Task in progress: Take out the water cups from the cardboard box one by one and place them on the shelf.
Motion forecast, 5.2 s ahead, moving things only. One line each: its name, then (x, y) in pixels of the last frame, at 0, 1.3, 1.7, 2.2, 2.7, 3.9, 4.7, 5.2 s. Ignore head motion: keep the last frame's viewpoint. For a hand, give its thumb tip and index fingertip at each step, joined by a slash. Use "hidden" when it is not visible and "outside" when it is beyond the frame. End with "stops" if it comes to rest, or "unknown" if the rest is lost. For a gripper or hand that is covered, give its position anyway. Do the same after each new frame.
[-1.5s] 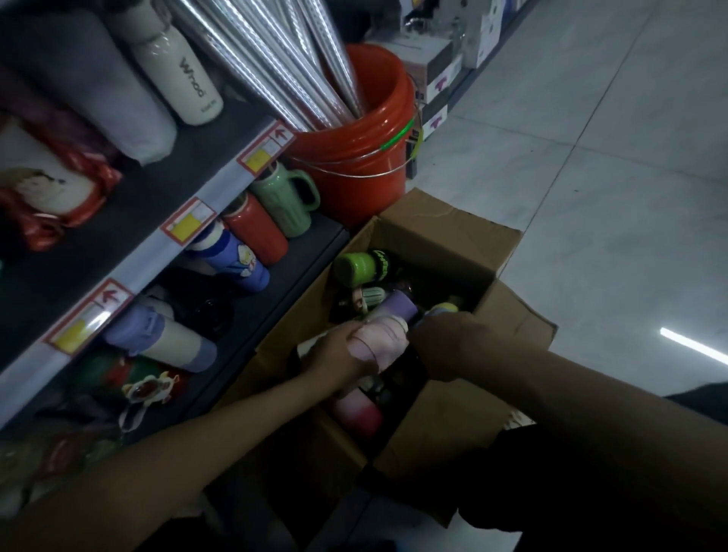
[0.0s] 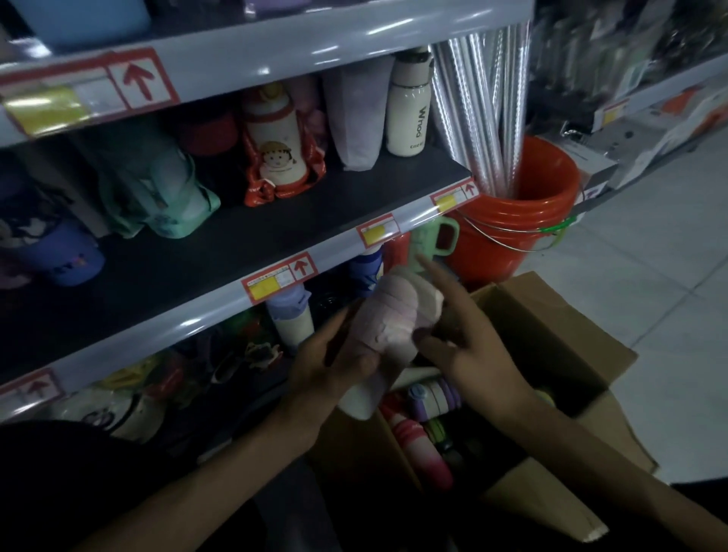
pink panda tumbler: (384, 338) (98, 300) (49, 265) outside (19, 263) (14, 276) stops
purple and white bottle: (436, 397) (436, 397) (436, 397) (436, 397) (436, 397) (436, 397) (436, 397) (447, 383)
left hand: (382, 360)/(374, 301) outside/(31, 307) outside outside outside (376, 354)/(365, 313) (421, 456)/(441, 430) (464, 418)/(451, 368)
right hand: (420, 339)/(420, 256) (40, 357)/(75, 291) (5, 322)/(43, 253) outside/(15, 258) outside/(39, 257) (476, 389)/(468, 324) unknown

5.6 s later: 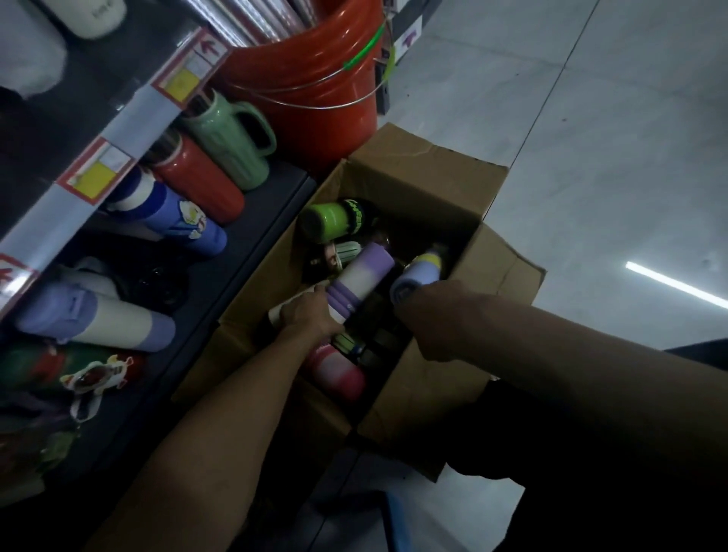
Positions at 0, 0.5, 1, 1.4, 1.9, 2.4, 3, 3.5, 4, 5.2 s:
purple and white bottle: (351, 286) (330, 286) (244, 305) (184, 296) (175, 330) (129, 303) outside outside outside outside
left hand: (345, 328)/(327, 290) (328, 318)/(302, 294) (231, 307)/(196, 247) (59, 241)/(112, 216) (27, 253)/(122, 235) (48, 282)/(120, 270) outside outside outside outside
right hand: (414, 329)/(414, 321) (367, 317)/(370, 302) (324, 279)/(327, 253) (208, 279)/(219, 259) (142, 411)/(151, 370) (74, 352)/(139, 316) outside outside outside unknown

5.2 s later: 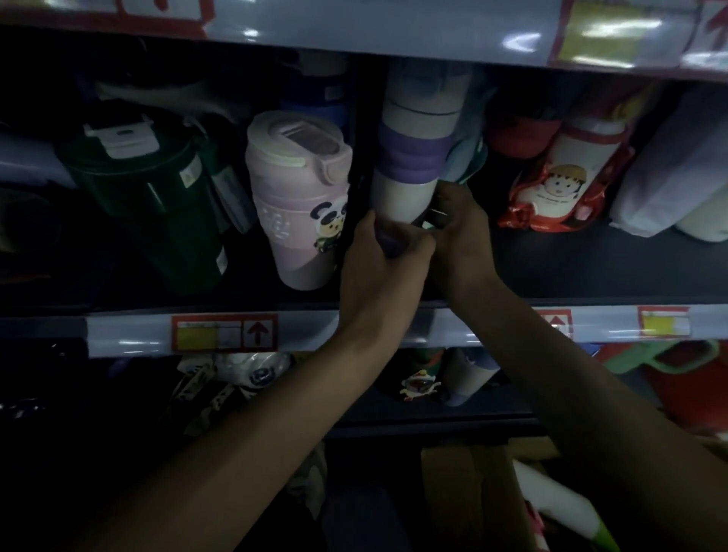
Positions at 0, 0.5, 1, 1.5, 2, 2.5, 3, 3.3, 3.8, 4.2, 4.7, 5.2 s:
purple and white bottle: (412, 154) (410, 150) (405, 162) (397, 187) stops
black and green Cheers bottle: (652, 468) (652, 468) (652, 468) (652, 468) (652, 468) (652, 468) (652, 468) (662, 476) (705, 501) (714, 466) (710, 494) (725, 519)
left hand: (429, 233)/(400, 216) (409, 239)/(389, 218) (408, 237)/(384, 208) (475, 289)/(450, 225) (639, 471)/(633, 359) outside/(708, 517) (671, 518)/(722, 481) (641, 500)/(704, 478) (676, 501)/outside outside outside outside/(716, 490)

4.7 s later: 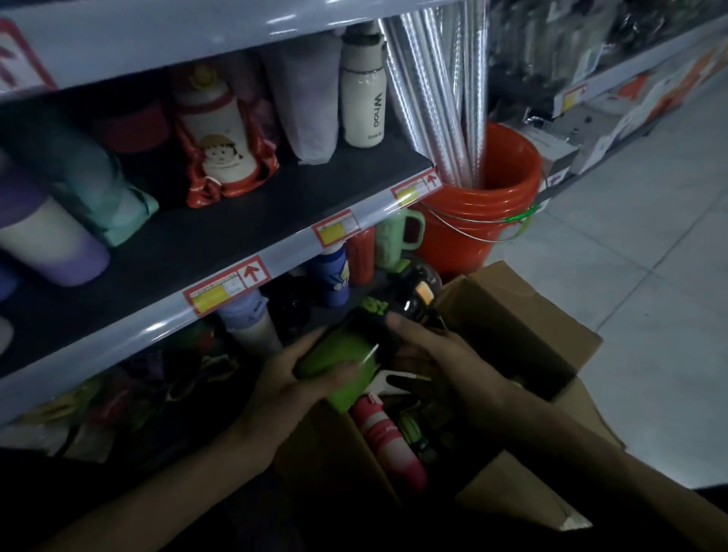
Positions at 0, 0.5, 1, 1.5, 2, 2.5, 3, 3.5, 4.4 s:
black and green Cheers bottle: (366, 336) (384, 346) (360, 318) (288, 295) (189, 314) (149, 289) (89, 228) (75, 234) (56, 244)
left hand: (356, 369)/(348, 330) (363, 346)/(363, 333) (347, 359)/(339, 318) (283, 360)/(221, 301) (83, 373)/(164, 339) (50, 346)/(60, 369) outside (29, 334)/outside (31, 341)/outside
right hand: (388, 321)/(378, 330) (382, 321)/(378, 311) (374, 343)/(380, 297) (324, 375)/(314, 303) (177, 360)/(168, 318) (88, 365)/(75, 322) (24, 312)/(46, 249) (44, 300)/(48, 238) (44, 323)/(88, 245)

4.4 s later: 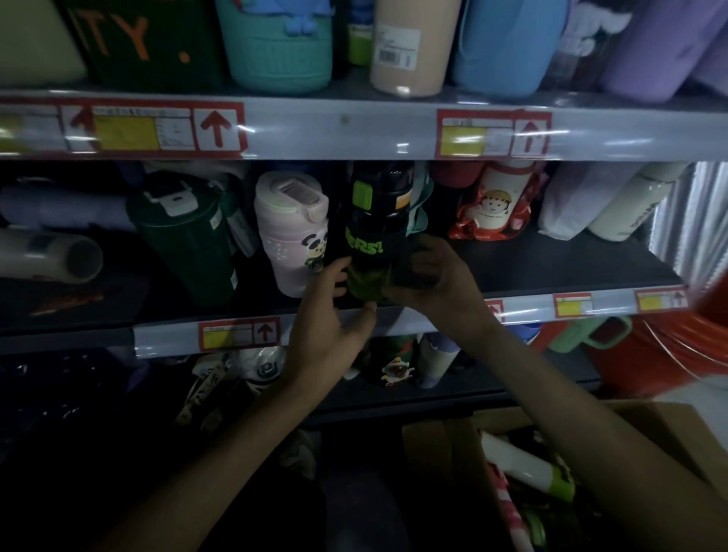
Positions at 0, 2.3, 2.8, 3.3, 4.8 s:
blue bottle with yellow bands: hidden outside outside (648, 490) (639, 450)
left hand: (372, 301)/(353, 257) outside outside/(674, 543) (628, 470)/(614, 471) (633, 474)/(600, 423)
right hand: (382, 292)/(410, 245) outside outside outside (687, 446)/(661, 456)

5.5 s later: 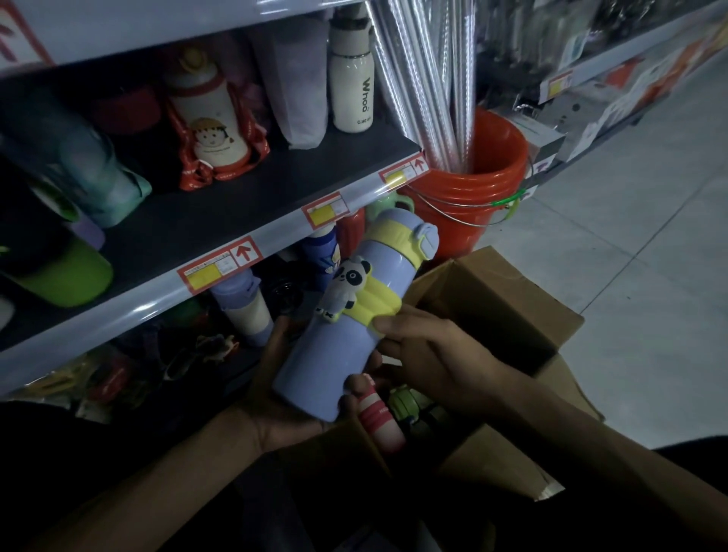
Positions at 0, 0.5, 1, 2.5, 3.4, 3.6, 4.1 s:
blue bottle with yellow bands: (356, 313) (340, 277) (191, 202) (131, 150) (111, 161) stops
left hand: (314, 310)/(374, 333) (280, 299)/(287, 283) (163, 273)/(149, 232) (131, 206)/(95, 179) (152, 226)/(143, 196) (188, 244)/(176, 205) (316, 365)/(321, 326)
right hand: (371, 323)/(352, 319) (331, 321)/(339, 274) (174, 254)/(194, 193) (106, 176)/(129, 144) (175, 223)/(193, 190) (239, 246)/(238, 198) (415, 377)/(399, 333)

